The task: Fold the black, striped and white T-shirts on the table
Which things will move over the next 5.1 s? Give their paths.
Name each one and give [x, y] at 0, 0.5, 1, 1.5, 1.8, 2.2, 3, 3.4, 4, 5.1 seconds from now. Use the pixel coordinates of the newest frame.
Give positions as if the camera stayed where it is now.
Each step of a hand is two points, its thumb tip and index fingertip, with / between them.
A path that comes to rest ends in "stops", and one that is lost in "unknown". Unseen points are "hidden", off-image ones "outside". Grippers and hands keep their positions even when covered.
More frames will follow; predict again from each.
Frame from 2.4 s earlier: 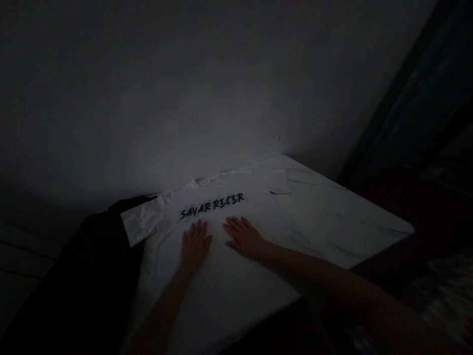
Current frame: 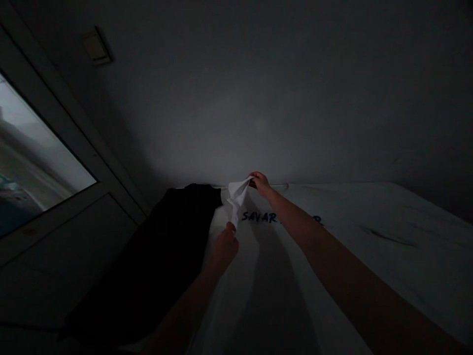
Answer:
white T-shirt with black lettering: [277, 266] [287, 267] [284, 259] [283, 253] [282, 255] [279, 255] [280, 256] [281, 258] [283, 253] [302, 261]
left hand: [232, 241]/[235, 231] [265, 243]/[269, 233] [259, 218]/[259, 217] [246, 189]/[247, 187] [246, 186]/[246, 186] [245, 187]/[247, 186] [260, 200]/[260, 192] [264, 202]/[260, 191] [260, 199]/[252, 190] [259, 260]/[256, 239]
right hand: [249, 179]/[249, 176] [275, 179]/[275, 181] unknown

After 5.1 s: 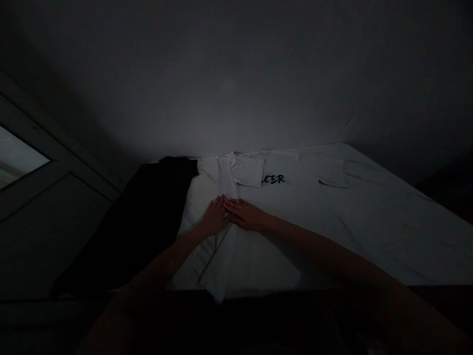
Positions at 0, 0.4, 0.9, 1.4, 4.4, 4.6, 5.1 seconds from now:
left hand: [230, 215]/[228, 200] [235, 251]/[234, 230] [232, 293]/[240, 281] [219, 310]/[230, 308] unknown
right hand: [229, 221]/[222, 204] [239, 253]/[225, 236] [248, 280]/[237, 278] [253, 299]/[248, 299] [292, 208]/[288, 205] [294, 215]/[289, 207] [299, 224]/[293, 215]

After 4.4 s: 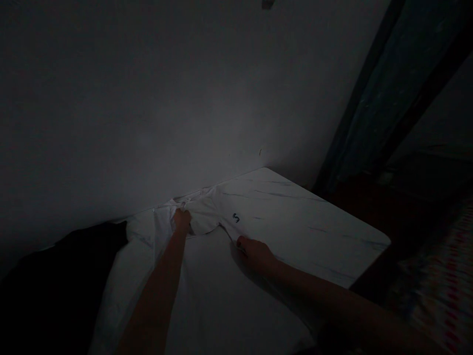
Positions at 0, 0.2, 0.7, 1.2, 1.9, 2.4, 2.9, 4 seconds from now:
white T-shirt with black lettering: [211, 266] [211, 270] [214, 271] [212, 263] [212, 259] [214, 259] [219, 258] [213, 271]
right hand: [242, 252]/[238, 248] [246, 261]/[240, 250] [251, 272]/[245, 261] [218, 206]/[214, 201] [211, 199]/[209, 194] [214, 201]/[211, 195] [213, 200]/[211, 194] [292, 300]/[288, 285]

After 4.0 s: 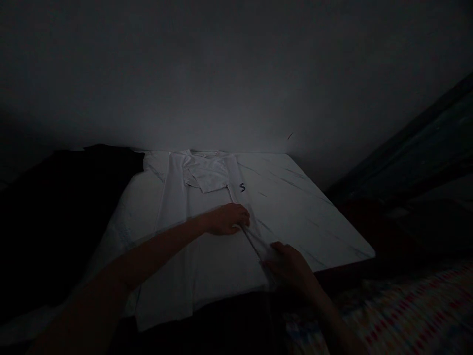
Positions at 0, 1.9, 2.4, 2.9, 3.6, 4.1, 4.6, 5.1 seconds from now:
white T-shirt with black lettering: [208, 217] [208, 224] [204, 209] [201, 197] [202, 203] [199, 201] stops
left hand: [241, 230]/[249, 228] [146, 314]/[172, 301] unknown
right hand: [266, 259]/[267, 249] [264, 296]/[245, 276] unknown

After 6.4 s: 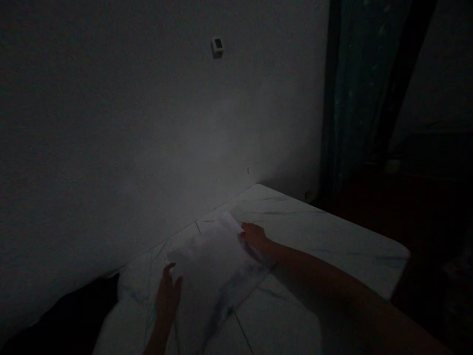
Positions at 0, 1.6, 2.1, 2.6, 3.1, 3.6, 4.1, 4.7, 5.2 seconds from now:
white T-shirt with black lettering: [213, 266] [245, 224] stops
black T-shirt: [67, 320] [67, 320] [67, 320] outside outside outside outside outside [123, 209]
left hand: [179, 276]/[179, 261] [136, 328]/[131, 312] outside unknown

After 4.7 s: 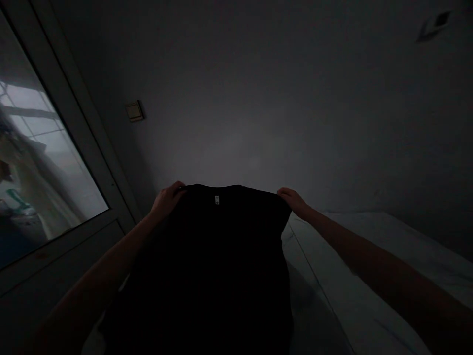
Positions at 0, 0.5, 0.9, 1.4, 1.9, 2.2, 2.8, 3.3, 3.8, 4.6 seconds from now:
black T-shirt: [214, 271] [268, 174] [302, 210] [287, 255] [285, 255] [275, 241] [275, 236] [283, 249] [285, 250] [273, 164]
left hand: [184, 191]/[185, 189] [218, 67]/[221, 64] [270, 204]/[271, 203] [272, 229]/[275, 227] [274, 234]/[284, 227] [224, 215]/[228, 208] [229, 211]/[231, 205] [281, 239]/[280, 235] [276, 237]/[279, 232] [207, 124]/[210, 124]
right hand: [277, 193]/[276, 198] [388, 81]/[386, 93] [395, 203]/[381, 203] [276, 237]/[276, 230] [278, 229]/[281, 240] [306, 226]/[297, 219] [307, 217]/[307, 213] [287, 229]/[289, 229] [291, 229]/[287, 232] [353, 86]/[344, 92]

